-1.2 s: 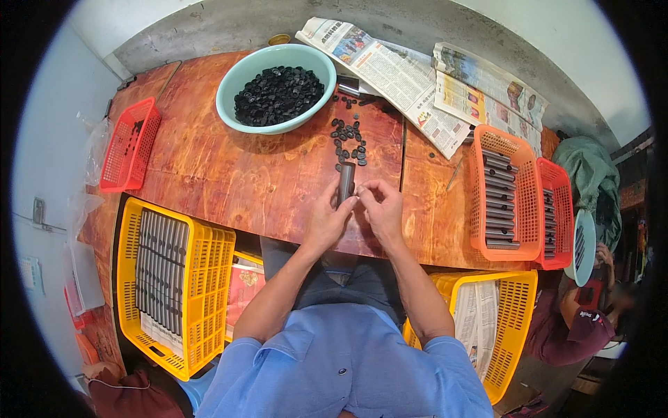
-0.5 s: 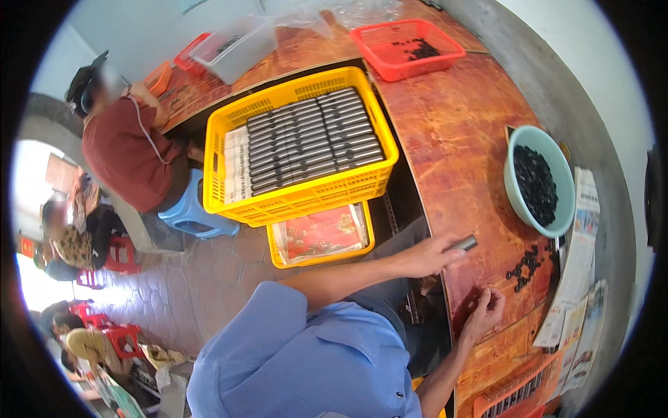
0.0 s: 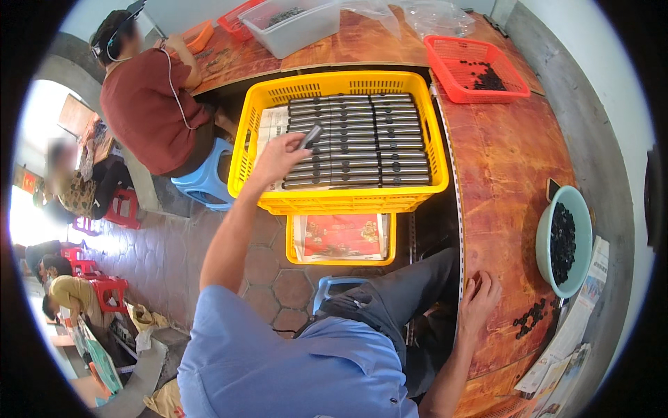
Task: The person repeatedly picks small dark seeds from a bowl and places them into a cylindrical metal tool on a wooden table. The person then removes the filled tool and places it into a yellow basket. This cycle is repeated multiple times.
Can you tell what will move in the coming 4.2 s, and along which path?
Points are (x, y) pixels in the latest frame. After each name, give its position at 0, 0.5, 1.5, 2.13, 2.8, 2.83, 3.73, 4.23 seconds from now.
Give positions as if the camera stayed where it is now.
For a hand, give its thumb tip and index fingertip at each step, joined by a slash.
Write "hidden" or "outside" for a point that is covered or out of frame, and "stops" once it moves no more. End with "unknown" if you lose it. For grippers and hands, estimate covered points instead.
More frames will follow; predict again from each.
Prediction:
dark metal tube bundle: (309, 139) (279, 152) (275, 144) (284, 121) (284, 124) (284, 124) (276, 129) (281, 127)
left hand: (310, 152)/(307, 138) (279, 160)/(273, 155) (278, 149)/(270, 148) (288, 128)/(279, 123) (286, 133)/(278, 124) (286, 134)/(279, 125) (272, 106)/(263, 102) (280, 129)/(277, 124)

